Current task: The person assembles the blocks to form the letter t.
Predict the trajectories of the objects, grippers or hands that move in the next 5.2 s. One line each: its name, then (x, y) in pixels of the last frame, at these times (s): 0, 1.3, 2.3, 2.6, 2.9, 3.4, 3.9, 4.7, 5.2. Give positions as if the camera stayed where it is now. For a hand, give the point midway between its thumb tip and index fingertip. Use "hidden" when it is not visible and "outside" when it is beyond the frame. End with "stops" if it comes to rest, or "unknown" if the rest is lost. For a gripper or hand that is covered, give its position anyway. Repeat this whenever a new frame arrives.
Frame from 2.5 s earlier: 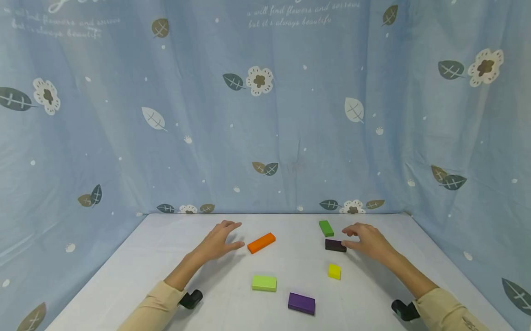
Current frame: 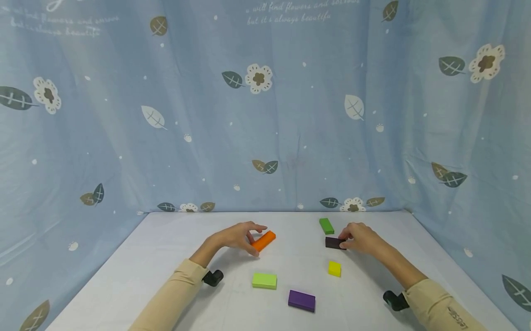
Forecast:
orange long block: (264, 242) (265, 244) (264, 247) (265, 247) (267, 247) (271, 245) (277, 245) (282, 248) (286, 248)
left hand: (260, 244) (264, 249) (260, 252) (262, 252) (264, 251) (269, 250) (274, 249) (280, 253) (284, 253)

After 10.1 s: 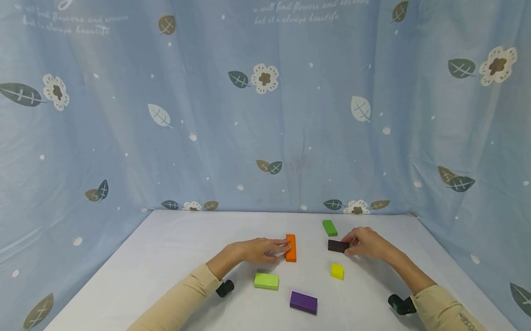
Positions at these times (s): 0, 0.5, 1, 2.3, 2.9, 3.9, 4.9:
dark brown block: (339, 246) (333, 241) (328, 234) (318, 226) (311, 227) (303, 231) (300, 233)
right hand: (343, 251) (338, 244) (333, 238) (321, 229) (314, 230) (307, 234) (304, 236)

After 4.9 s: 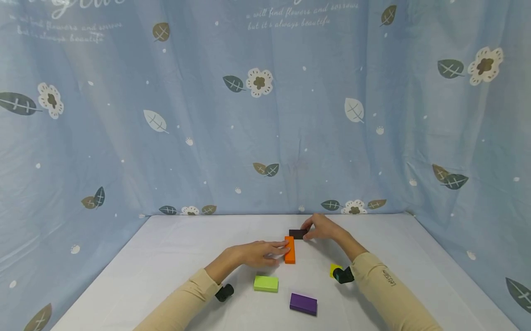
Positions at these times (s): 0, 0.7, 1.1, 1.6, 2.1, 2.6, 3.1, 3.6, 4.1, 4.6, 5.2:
left hand: (282, 260) (282, 259) (283, 259) (283, 258) (283, 257) (275, 257) (267, 263) (261, 275) (260, 287) stops

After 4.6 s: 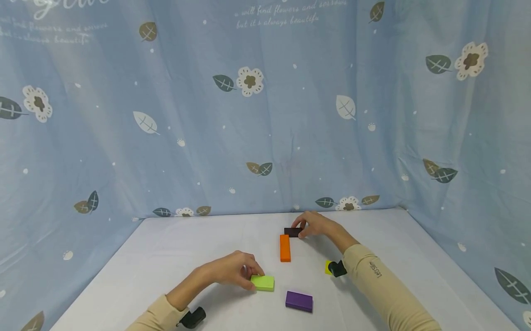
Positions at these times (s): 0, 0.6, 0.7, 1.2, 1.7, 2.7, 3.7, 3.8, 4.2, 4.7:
lime green block: (262, 283) (263, 283) (263, 284) (263, 281) (263, 279) (263, 253) (267, 236) (268, 235) (269, 231) (271, 228)
left hand: (257, 288) (257, 288) (256, 288) (257, 286) (257, 283) (257, 257) (261, 240) (263, 239) (265, 234) (266, 230)

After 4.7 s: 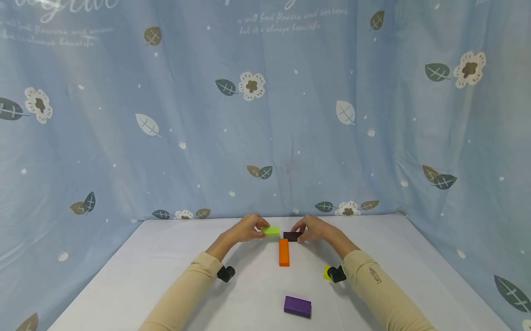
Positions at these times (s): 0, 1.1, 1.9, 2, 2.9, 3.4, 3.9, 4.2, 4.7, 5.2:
left hand: (265, 234) (270, 238) (270, 238) (270, 238) (271, 239) (280, 252) (281, 255) stops

